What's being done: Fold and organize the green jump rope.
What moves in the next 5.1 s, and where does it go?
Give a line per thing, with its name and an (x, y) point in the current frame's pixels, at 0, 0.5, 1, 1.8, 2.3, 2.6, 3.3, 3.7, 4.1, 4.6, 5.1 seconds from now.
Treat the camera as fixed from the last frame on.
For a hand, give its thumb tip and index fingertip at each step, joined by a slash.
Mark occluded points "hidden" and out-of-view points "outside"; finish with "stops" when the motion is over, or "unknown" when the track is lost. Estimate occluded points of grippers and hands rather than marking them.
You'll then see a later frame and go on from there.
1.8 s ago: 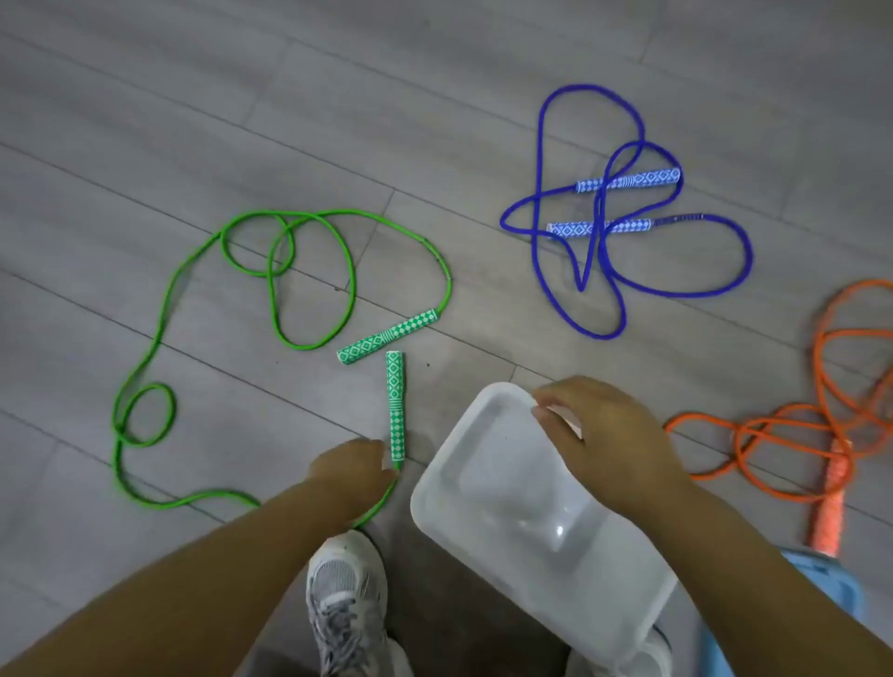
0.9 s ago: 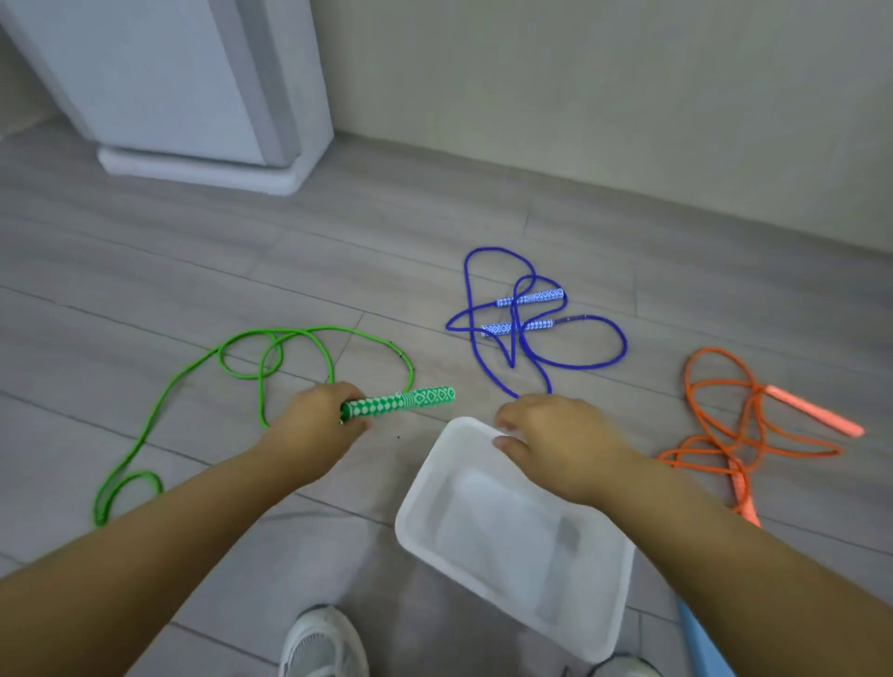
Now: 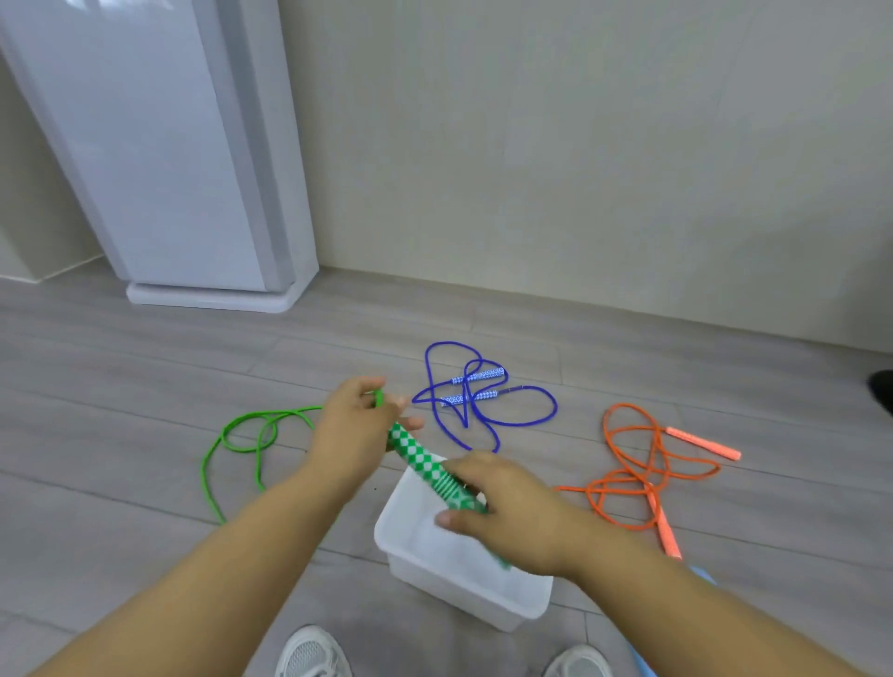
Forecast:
green jump rope: (314, 416) (402, 450) (408, 418) (418, 356) (434, 404) (422, 411) (343, 395) (340, 404) (380, 454) (414, 425) (395, 459)
left hand: (402, 397)/(391, 380) (433, 446)/(446, 446) (376, 418)/(371, 439) (389, 350)/(394, 380) (427, 346)/(457, 363) (411, 335)/(448, 357) (276, 293)/(325, 310) (311, 293)/(354, 322) (395, 332)/(411, 369) (424, 344)/(437, 382) (448, 368)/(434, 398)
right hand: (433, 507)/(432, 482) (438, 452)/(432, 445) (541, 394)/(552, 415) (528, 393)/(528, 407) (441, 406)/(439, 422) (424, 424)/(417, 445) (492, 467)/(505, 501) (482, 458)/(473, 472) (437, 389)/(434, 385) (430, 356)/(439, 355) (471, 382)/(488, 393)

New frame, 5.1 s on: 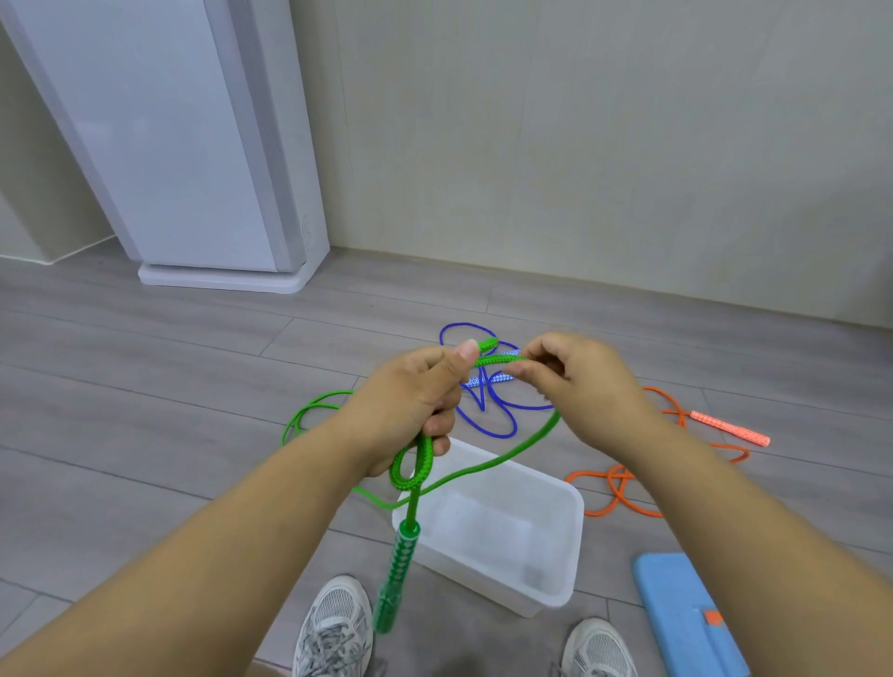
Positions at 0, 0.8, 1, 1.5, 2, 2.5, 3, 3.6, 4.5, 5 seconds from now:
green jump rope: (421, 447) (395, 419) (405, 415) (419, 398) (400, 366) (341, 390) (392, 435) (439, 398) (414, 390) (434, 388)
left hand: (481, 348)/(463, 380) (408, 304)/(429, 355) (425, 303)/(412, 351) (467, 334)/(453, 365) (388, 298)/(404, 327) (322, 276)/(316, 316) (406, 292)/(409, 347) (482, 397)/(467, 396) (450, 334)/(440, 370) (454, 342)/(452, 366)
right hand: (502, 363)/(519, 375) (490, 358)/(492, 396) (445, 382)/(473, 415) (422, 413)/(449, 428) (480, 411)/(499, 446) (528, 435)/(549, 472) (461, 356)/(457, 383) (462, 336)/(480, 359) (501, 368)/(506, 387) (451, 395)/(456, 414)

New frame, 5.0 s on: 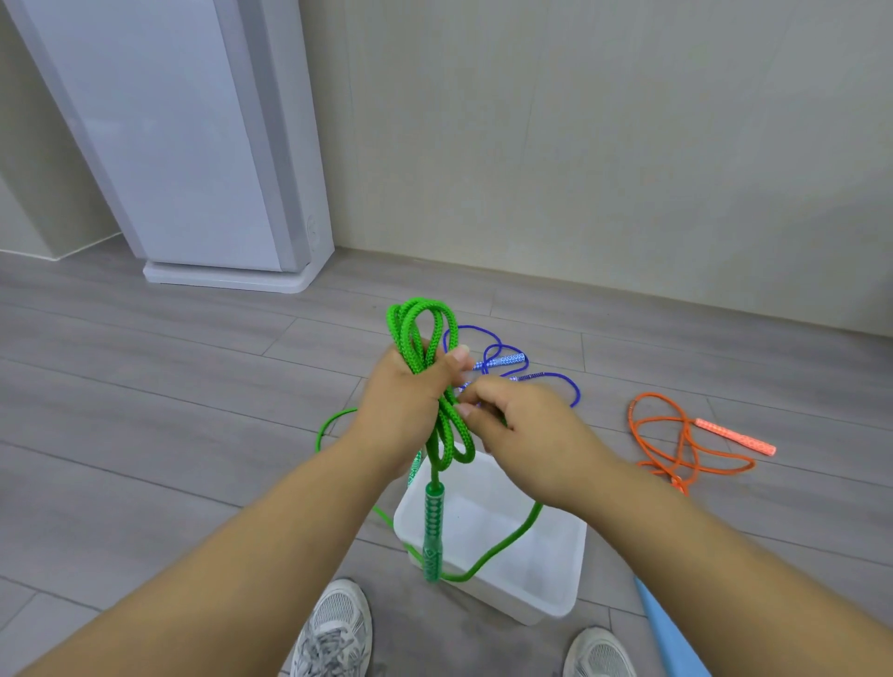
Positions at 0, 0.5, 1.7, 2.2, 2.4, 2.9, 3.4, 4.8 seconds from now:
green jump rope: (440, 394) (390, 373) (445, 422) (413, 412) (386, 400) (415, 397) (426, 397) (425, 416)
left hand: (461, 347)/(458, 371) (377, 304)/(372, 326) (499, 386)/(488, 394) (446, 364)/(442, 375) (415, 344)/(409, 357) (448, 322)/(429, 366) (445, 345)/(442, 367) (457, 350)/(445, 352)
right hand: (457, 402)/(461, 420) (504, 446)/(510, 475) (471, 358)/(479, 390) (499, 388)/(509, 398) (547, 388)/(550, 409) (482, 380)/(491, 417) (440, 402)/(466, 437) (471, 369)/(463, 399)

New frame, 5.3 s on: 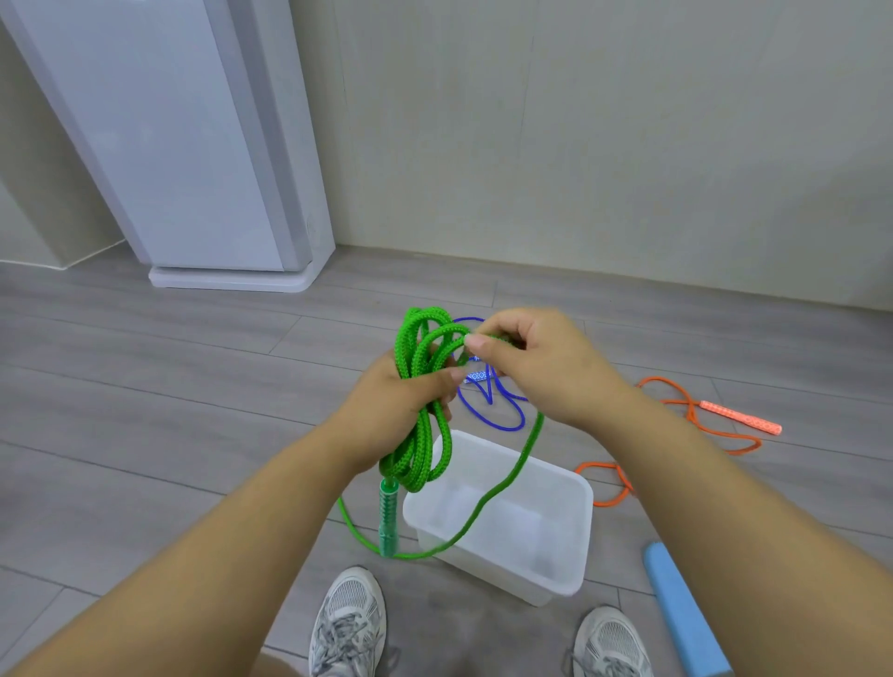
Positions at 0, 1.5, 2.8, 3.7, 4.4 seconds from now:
green jump rope: (423, 405) (406, 375) (350, 370) (415, 405) (402, 388)
left hand: (464, 374)/(456, 379) (432, 335)/(437, 348) (373, 303)/(355, 325) (437, 392)/(447, 390) (425, 351)/(425, 359)
right hand: (463, 337)/(463, 357) (430, 379)/(437, 412) (491, 404)/(490, 425) (460, 349)/(454, 339) (493, 365)/(493, 369)

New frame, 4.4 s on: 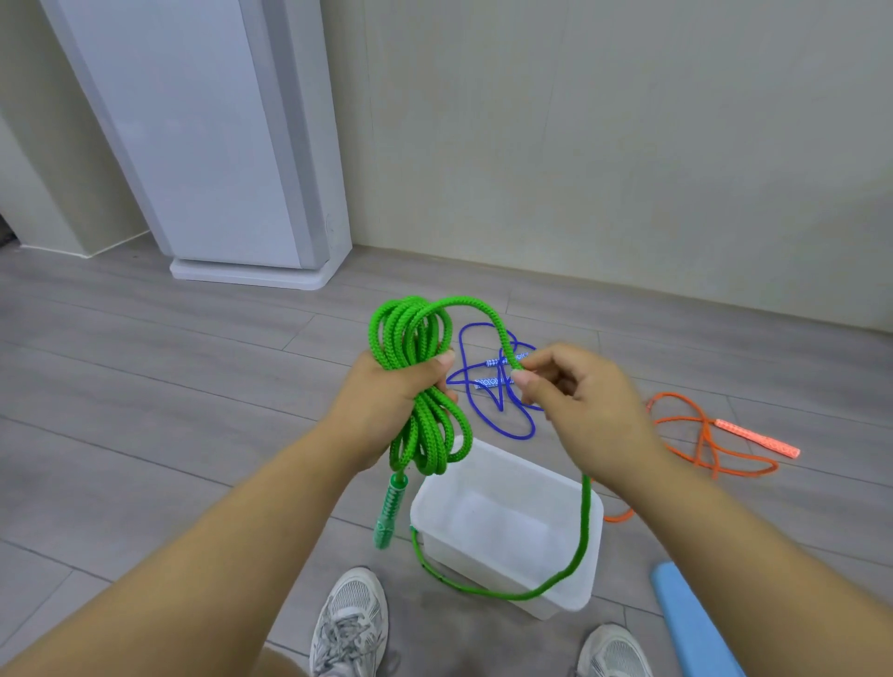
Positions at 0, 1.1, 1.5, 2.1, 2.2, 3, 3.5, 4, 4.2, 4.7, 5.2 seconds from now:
green jump rope: (423, 391) (387, 362) (379, 359) (427, 398) (435, 400) (406, 385) (406, 376) (404, 369) (421, 370) (417, 370) (389, 360)
left hand: (447, 355)/(447, 363) (397, 319)/(387, 324) (404, 332)/(393, 336) (464, 376)/(469, 370) (472, 382)/(480, 368) (440, 373)/(421, 374) (438, 329)/(427, 350) (430, 318)/(422, 339) (461, 331)/(436, 340) (444, 333)/(445, 351) (414, 309)/(390, 326)
right hand: (515, 372)/(515, 377) (509, 425)/(508, 456) (527, 429)/(544, 465) (479, 360)/(483, 381) (475, 355)/(485, 369) (525, 371)/(527, 381) (504, 343)/(504, 345) (503, 365)/(500, 367) (465, 370)/(470, 387) (453, 377)/(473, 419) (505, 438)/(517, 462)

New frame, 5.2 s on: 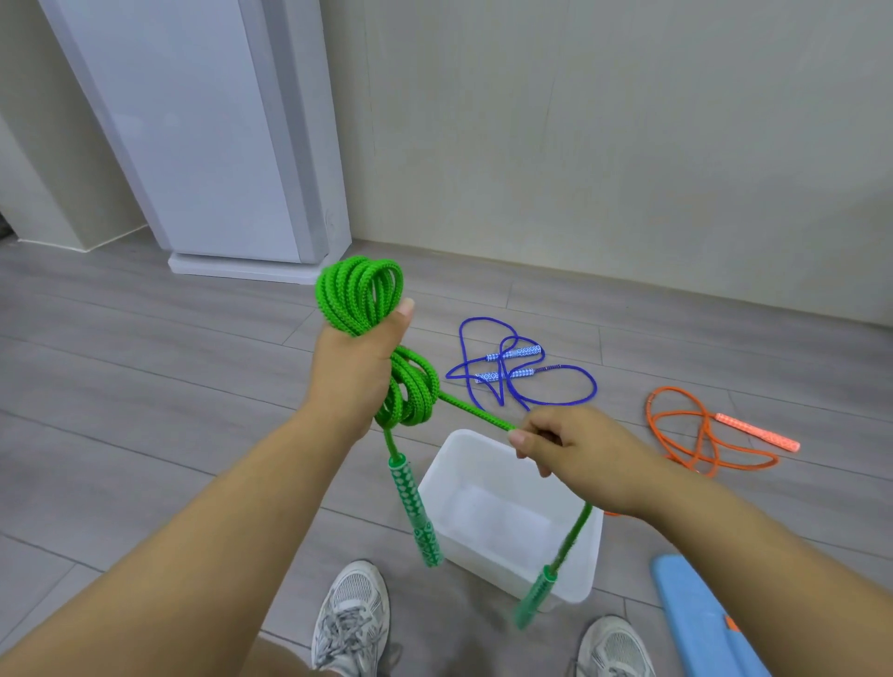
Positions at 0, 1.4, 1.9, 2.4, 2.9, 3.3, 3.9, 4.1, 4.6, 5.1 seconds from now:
green jump rope: (391, 352) (440, 411) (447, 418) (478, 451) (461, 380) (428, 364) (455, 376) (462, 384) (465, 362) (451, 333)
left hand: (415, 300)/(391, 318) (495, 433)/(473, 376) (493, 461)/(485, 404) (478, 472)/(503, 469) (507, 405)/(485, 326) (462, 354)/(444, 332) (472, 366)/(457, 329) (489, 389)/(494, 343) (482, 386)/(489, 335) (472, 339)/(468, 299)
right hand: (508, 431)/(519, 455) (500, 367)/(500, 356) (506, 367)/(499, 361) (481, 370)/(486, 359) (504, 376)/(499, 379) (490, 389)/(497, 410) (495, 328)/(500, 318) (481, 316)/(479, 324) (511, 295)/(504, 318) (494, 334)/(490, 304)

